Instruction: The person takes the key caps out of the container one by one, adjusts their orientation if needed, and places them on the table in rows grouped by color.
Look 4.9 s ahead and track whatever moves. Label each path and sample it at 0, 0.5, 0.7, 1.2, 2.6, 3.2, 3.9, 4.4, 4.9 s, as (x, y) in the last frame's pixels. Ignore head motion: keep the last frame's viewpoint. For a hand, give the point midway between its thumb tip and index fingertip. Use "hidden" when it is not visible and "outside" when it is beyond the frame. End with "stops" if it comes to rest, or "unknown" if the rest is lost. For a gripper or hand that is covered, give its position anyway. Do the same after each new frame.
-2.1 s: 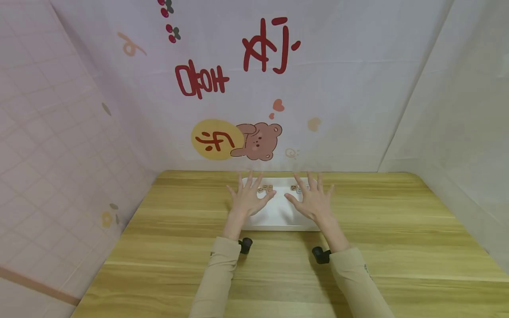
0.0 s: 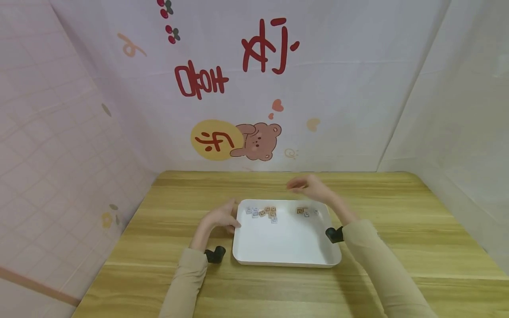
white key cap: (274, 220) (274, 220) (274, 220) (271, 225) (282, 205) (328, 191) (345, 208) stops
right hand: (289, 190) (274, 215) (274, 220) (271, 229) (282, 208) (329, 194) (347, 210) (346, 211) (329, 186)

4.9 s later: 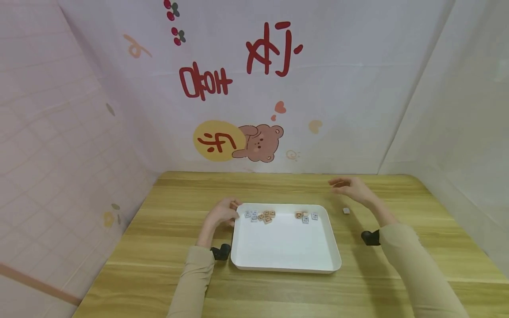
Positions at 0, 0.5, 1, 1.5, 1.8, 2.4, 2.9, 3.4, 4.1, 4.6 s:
white key cap: (254, 218) (254, 218) (254, 218) (255, 220) (257, 221) (262, 214) (289, 190) (330, 190) (356, 207) (358, 210)
right hand: (331, 188) (274, 201) (254, 218) (255, 223) (256, 225) (262, 216) (288, 192) (332, 192) (358, 208) (360, 212)

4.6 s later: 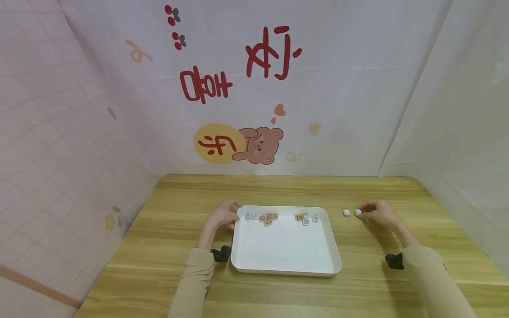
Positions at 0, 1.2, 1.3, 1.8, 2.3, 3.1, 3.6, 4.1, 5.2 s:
white key cap: (254, 216) (254, 216) (254, 216) (254, 216) (258, 222) (262, 219) (287, 202) (323, 190) (366, 213)
right hand: (360, 214) (296, 191) (286, 195) (256, 219) (258, 225) (261, 222) (285, 205) (323, 191) (370, 209)

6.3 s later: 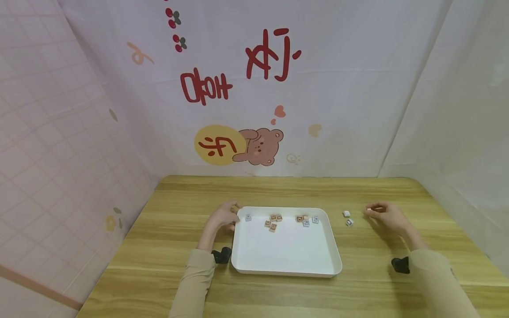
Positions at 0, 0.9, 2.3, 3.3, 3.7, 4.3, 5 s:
white key cap: (349, 222) (349, 222) (360, 209) (357, 213) stops
right hand: (369, 211) (370, 211) (362, 208) (357, 214) (359, 211) (371, 212) (313, 186)

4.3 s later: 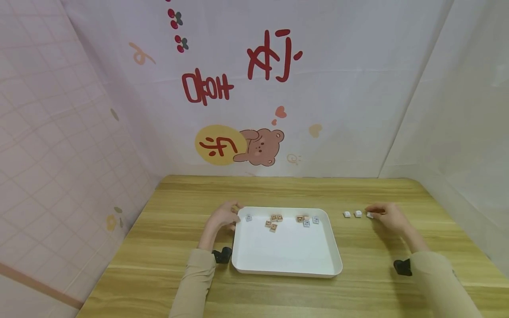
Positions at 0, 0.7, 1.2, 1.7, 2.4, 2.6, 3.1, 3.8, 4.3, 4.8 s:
white key cap: (249, 217) (249, 217) (249, 217) (249, 217) (255, 223) (258, 224) (273, 212) (327, 194) (358, 197) (382, 212)
right hand: (371, 213) (314, 187) (264, 207) (254, 218) (252, 228) (255, 228) (271, 213) (329, 195) (361, 197) (383, 213)

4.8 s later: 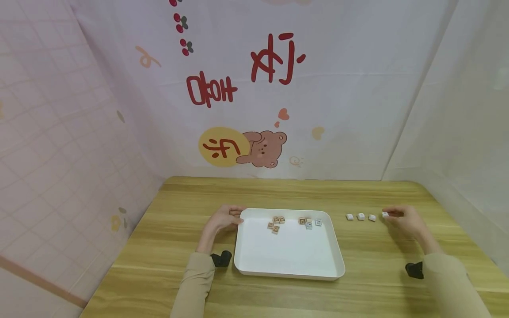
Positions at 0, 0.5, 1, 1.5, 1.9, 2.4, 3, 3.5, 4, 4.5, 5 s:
white key cap: (309, 226) (309, 226) (309, 226) (309, 226) (309, 226) (309, 226) (310, 225) (309, 224) (311, 210) (332, 197) (368, 198)
right hand: (385, 215) (384, 219) (382, 211) (337, 198) (309, 211) (305, 225) (310, 227) (309, 227) (311, 212) (333, 200) (369, 200)

